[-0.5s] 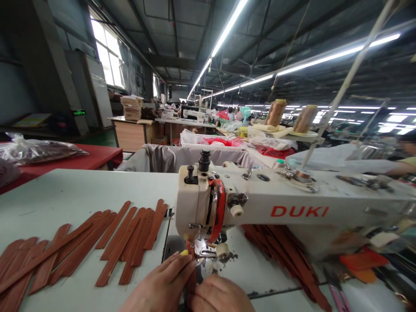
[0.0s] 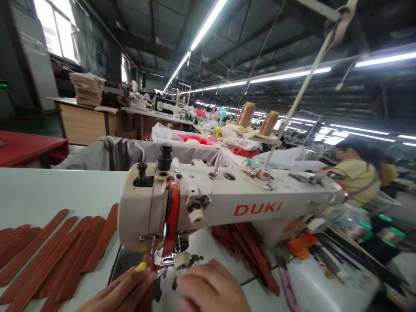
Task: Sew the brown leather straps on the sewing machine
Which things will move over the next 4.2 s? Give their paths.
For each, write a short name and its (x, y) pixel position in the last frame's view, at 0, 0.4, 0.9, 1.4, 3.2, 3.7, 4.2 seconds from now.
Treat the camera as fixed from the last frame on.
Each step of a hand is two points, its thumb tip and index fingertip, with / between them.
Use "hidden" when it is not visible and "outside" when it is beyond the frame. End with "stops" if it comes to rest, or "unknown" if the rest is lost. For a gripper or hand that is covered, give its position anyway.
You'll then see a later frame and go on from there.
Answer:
brown leather strap: (141, 285) (140, 282) (110, 271) (103, 222) (112, 217) stops
brown leather strap: hidden hidden (255, 247) outside (147, 264) (140, 305) outside
right hand: (204, 273)/(194, 268) (250, 241)/(246, 234) (257, 240)/(247, 229) outside outside/(176, 307) unknown

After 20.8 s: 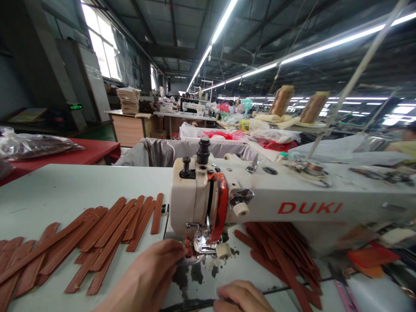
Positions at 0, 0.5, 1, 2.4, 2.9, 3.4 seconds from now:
brown leather strap: (188, 250) (171, 229) (157, 212) stops
brown leather strap: hidden hidden (189, 275) hidden (176, 286) hidden
brown leather strap: (289, 276) (289, 276) (289, 276) (286, 262) (293, 260) (192, 288)

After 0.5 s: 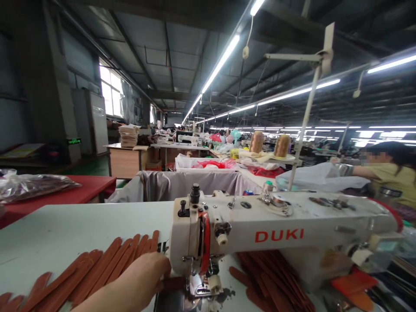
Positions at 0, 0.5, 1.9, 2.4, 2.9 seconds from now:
brown leather strap: (168, 268) (155, 251) stops
brown leather strap: outside outside (282, 300) (284, 293) outside

